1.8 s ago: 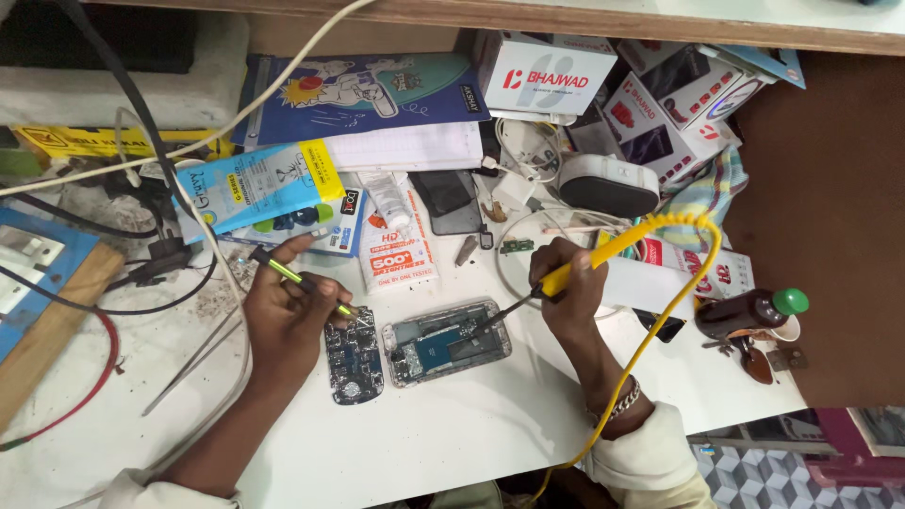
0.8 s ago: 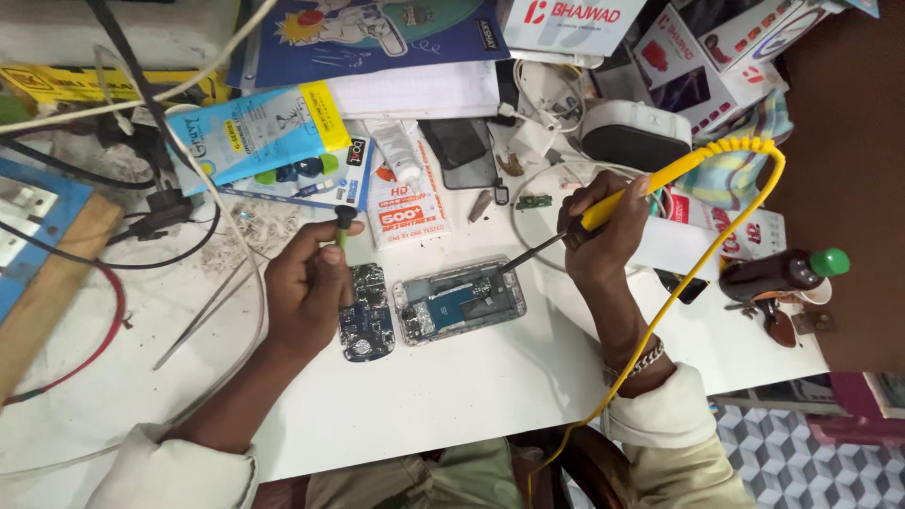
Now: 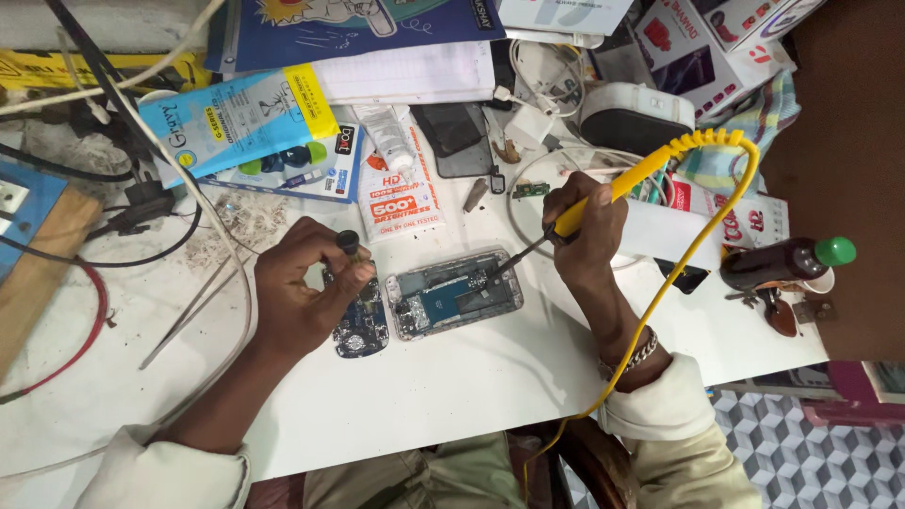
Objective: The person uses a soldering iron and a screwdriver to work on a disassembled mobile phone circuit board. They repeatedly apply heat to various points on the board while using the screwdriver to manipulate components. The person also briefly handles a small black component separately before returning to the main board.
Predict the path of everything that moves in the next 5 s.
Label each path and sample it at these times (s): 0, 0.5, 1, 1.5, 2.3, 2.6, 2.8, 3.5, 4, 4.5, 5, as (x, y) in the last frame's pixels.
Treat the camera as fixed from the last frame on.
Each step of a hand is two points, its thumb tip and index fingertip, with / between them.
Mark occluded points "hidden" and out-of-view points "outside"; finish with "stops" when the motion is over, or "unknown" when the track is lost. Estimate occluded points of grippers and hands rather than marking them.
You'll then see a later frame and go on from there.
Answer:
yellow soldering iron: (580, 212) (579, 214) (576, 216) (570, 219) (549, 211) (563, 206) (578, 209) (566, 225) (568, 212) (559, 214) (577, 214)
black and green screwdriver: (356, 259) (364, 250) (357, 255) (359, 258) (376, 275) stops
left hand: (371, 267)/(353, 271) (354, 251)/(346, 209) (342, 242)/(332, 224) (346, 240)/(330, 226) (367, 261)/(356, 244) (369, 258)/(354, 236) (365, 254)/(351, 225) stops
right hand: (613, 187)/(558, 218) (613, 191)/(558, 215) (613, 194)/(560, 218) (601, 195)/(554, 217) (567, 189)/(527, 215) (587, 181)/(545, 209) (610, 186)/(556, 211) (571, 210)/(543, 230) (597, 192)/(548, 207) (579, 187)/(541, 212) (606, 187)/(561, 211)

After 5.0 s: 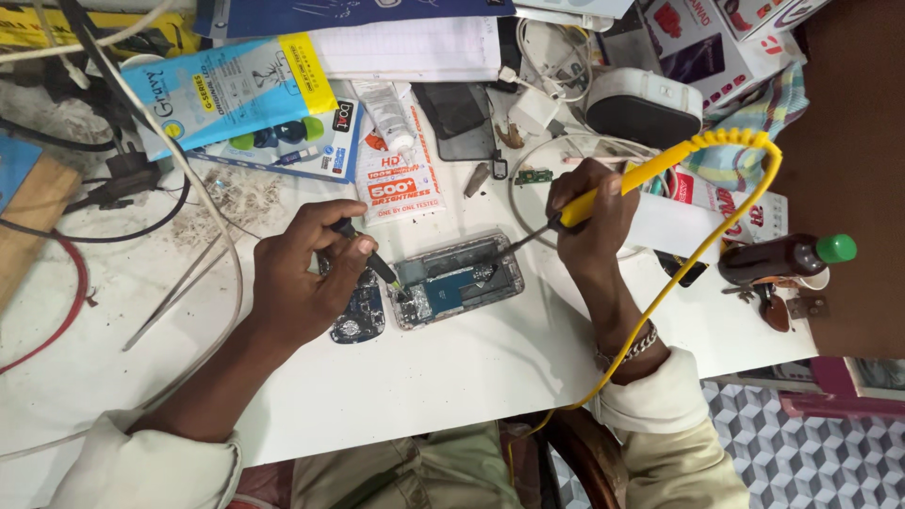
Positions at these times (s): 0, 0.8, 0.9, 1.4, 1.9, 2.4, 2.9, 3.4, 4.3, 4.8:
yellow soldering iron: (587, 204) (572, 216) (574, 214) (583, 204) (582, 203) (579, 197) (571, 201) stops
left hand: (369, 243)/(359, 208) (367, 244)/(358, 206) (367, 244)/(358, 206) (366, 249)/(356, 213) (366, 244)/(355, 209) (368, 246)/(356, 210) (364, 250)/(354, 214) (367, 247)/(357, 210) (348, 236)/(331, 201) (369, 253)/(363, 228)
right hand: (620, 177)/(568, 200) (587, 200)/(548, 223) (589, 197)/(548, 223) (602, 172)/(562, 199) (607, 171)/(567, 198) (604, 165)/(560, 198) (599, 179)/(546, 202) (593, 181)/(544, 204) (593, 174)/(545, 204) (593, 173)/(547, 200)

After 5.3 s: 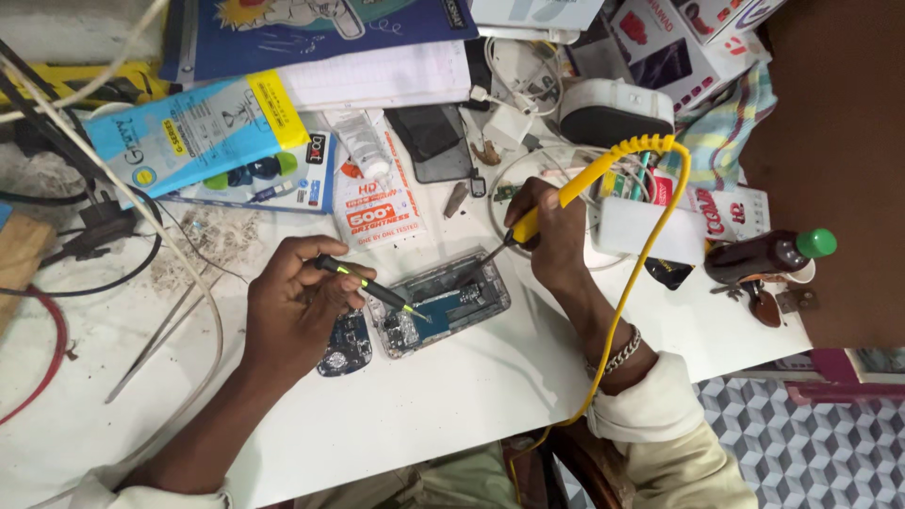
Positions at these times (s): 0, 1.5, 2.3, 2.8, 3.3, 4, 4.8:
yellow soldering iron: (537, 218) (551, 224) (553, 227) (543, 216) (557, 223) (550, 231) (549, 219)
black and green screwdriver: (369, 286) (393, 302) (381, 299) stops
left hand: (351, 277)/(342, 253) (384, 298)/(376, 270) (372, 293)/(364, 267) stops
right hand: (555, 195)/(515, 221) (574, 198)/(536, 230) (574, 204)/(538, 231) (557, 191)/(525, 217) (583, 198)/(542, 224) (562, 213)/(534, 236) (563, 198)/(534, 217)

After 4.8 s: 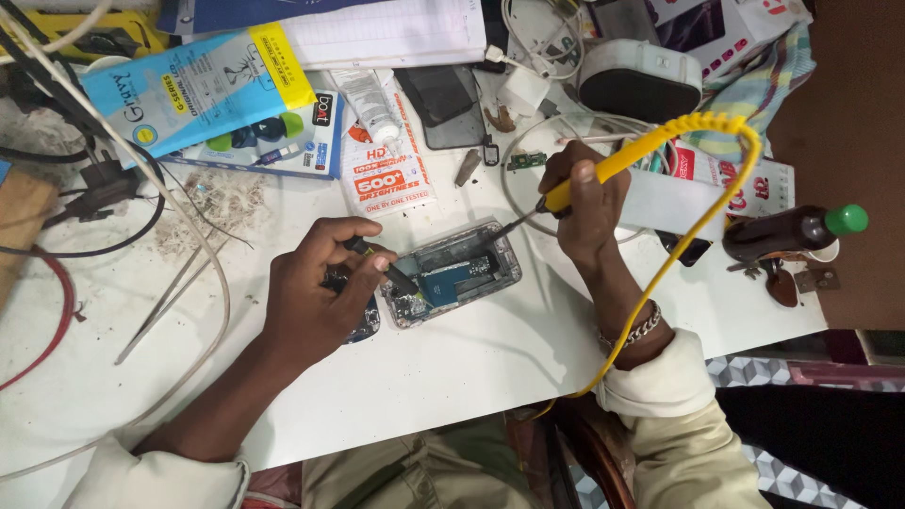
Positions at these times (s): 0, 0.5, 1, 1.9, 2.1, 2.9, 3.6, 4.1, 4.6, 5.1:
yellow soldering iron: (571, 188) (592, 195) (570, 206) (570, 206) (566, 205) (568, 196) (566, 199) (609, 187) (588, 196) (570, 201)
black and green screwdriver: (390, 271) (389, 272) (388, 270) (389, 270) (389, 270) (388, 272) (386, 272) (382, 263) stops
left hand: (380, 260)/(372, 231) (380, 264)/(370, 235) (380, 262)/(369, 231) (382, 260)/(372, 230) (383, 261)/(371, 230) (383, 261)/(370, 232) (378, 261)/(368, 232) (375, 256)/(362, 224) (368, 247)/(350, 213) (370, 247)/(353, 213)
right hand: (589, 165)/(554, 187) (615, 170)/(577, 200) (591, 185)/(550, 213) (593, 188)/(552, 212) (591, 188)/(550, 212) (599, 177)/(550, 192) (588, 179)/(550, 197) (667, 164)/(598, 192) (623, 158)/(582, 188) (599, 164)/(561, 189)

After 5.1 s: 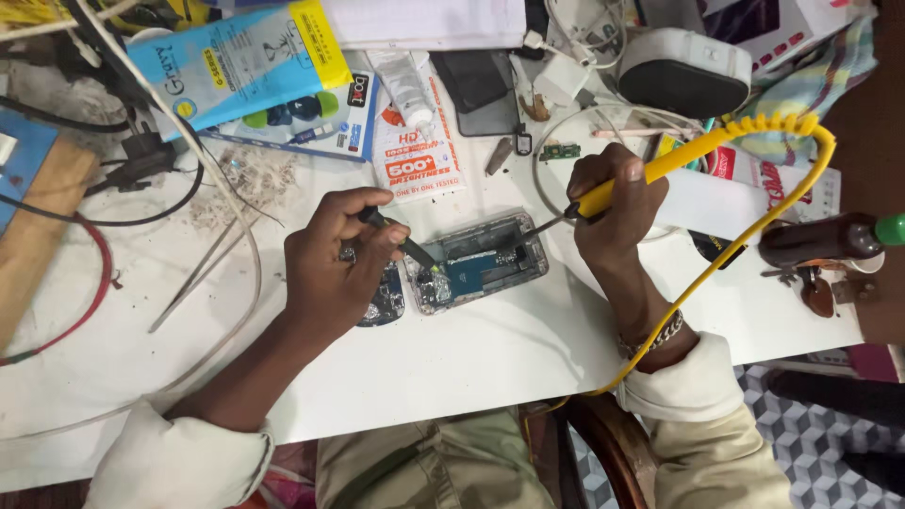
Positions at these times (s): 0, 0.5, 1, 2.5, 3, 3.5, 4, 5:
yellow soldering iron: (605, 194) (602, 196) (621, 190) (705, 133) (690, 131) (678, 118) (605, 133) (560, 153)
black and green screwdriver: (404, 243) (405, 244) (406, 243) (304, 192) (398, 180) (405, 189) (393, 222) (389, 222)
left hand: (398, 231)/(384, 196) (401, 230)/(385, 196) (399, 237)/(386, 200) (374, 225)/(391, 183) (379, 230)/(377, 237) (386, 224)/(387, 220) (400, 226)/(396, 205) (388, 225)/(379, 192)
right hand: (640, 156)/(595, 181) (637, 168)/(586, 188) (671, 173)/(602, 181) (690, 132)/(678, 111) (716, 109)/(669, 110) (694, 109)/(653, 116) (580, 130)/(568, 137) (536, 152)/(527, 155)

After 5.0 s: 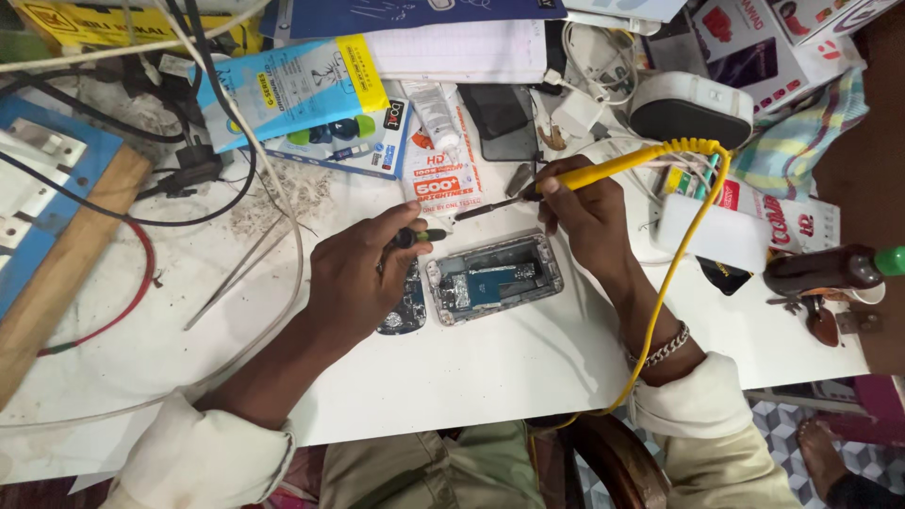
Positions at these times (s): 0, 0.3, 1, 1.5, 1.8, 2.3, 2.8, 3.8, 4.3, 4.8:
yellow soldering iron: (573, 180) (568, 182) (591, 180) (615, 184) (616, 186) (612, 190) (610, 194) (605, 195) (627, 185) (476, 316)
black and green screwdriver: (416, 236) (415, 230) (406, 232) (415, 246) (419, 252) (422, 256) (408, 229) (375, 241) hidden hidden
teal phone circuit board: (488, 286) (488, 286) (488, 286) (488, 286) (488, 286) (488, 286) (488, 286) (485, 314) (499, 337) (503, 360)
left hand: (413, 239)/(410, 208) (417, 235)/(410, 216) (414, 234)/(399, 216) (397, 226)/(386, 201) (412, 237)/(402, 214) (418, 241)/(404, 214) (398, 227)/(381, 191) (372, 208)/(383, 200) (436, 263)/(444, 242) (440, 271)/(445, 232)
right hand: (551, 178)/(541, 180) (546, 182)/(537, 185) (578, 175)/(569, 179) (603, 180)/(591, 198) (602, 183)/(587, 198) (598, 190)/(585, 200) (592, 191)/(581, 203) (583, 197)/(575, 208) (591, 196)/(588, 217) (468, 353)/(459, 312)

